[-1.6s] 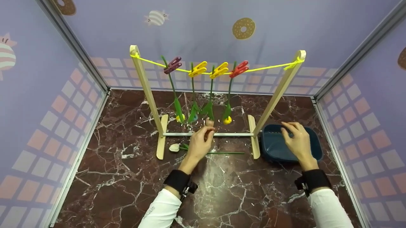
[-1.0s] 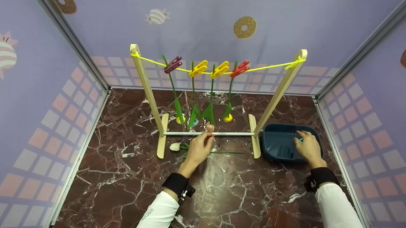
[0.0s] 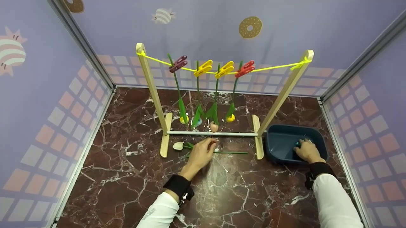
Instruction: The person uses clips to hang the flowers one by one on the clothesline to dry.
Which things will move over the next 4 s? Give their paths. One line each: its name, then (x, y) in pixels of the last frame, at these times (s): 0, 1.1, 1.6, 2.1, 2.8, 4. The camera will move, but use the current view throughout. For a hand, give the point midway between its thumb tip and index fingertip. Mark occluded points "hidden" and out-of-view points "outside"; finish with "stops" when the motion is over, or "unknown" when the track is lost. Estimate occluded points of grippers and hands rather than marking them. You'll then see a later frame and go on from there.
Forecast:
turquoise clothespin: (298, 144) (282, 145) (282, 145) (284, 141) (278, 134) (263, 129)
left hand: (214, 140) (215, 144) (215, 146) (214, 148) (215, 149) (212, 151)
right hand: (294, 141) (282, 142) (282, 144) (284, 139) (278, 132) (263, 128)

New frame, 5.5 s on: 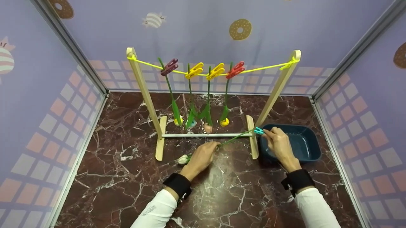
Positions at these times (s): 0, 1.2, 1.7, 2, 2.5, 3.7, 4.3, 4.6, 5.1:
white tulip with green stem: (219, 145) (233, 113) (235, 105) stops
turquoise clothespin: (259, 131) (257, 134) (257, 133) (258, 131) (259, 123) (266, 79) (263, 67) (258, 69) (255, 71)
left hand: (216, 144) (231, 113) (233, 105) stops
right hand: (260, 130) (257, 132) (257, 132) (259, 130) (261, 122) (270, 76) (267, 62) (261, 63) (258, 65)

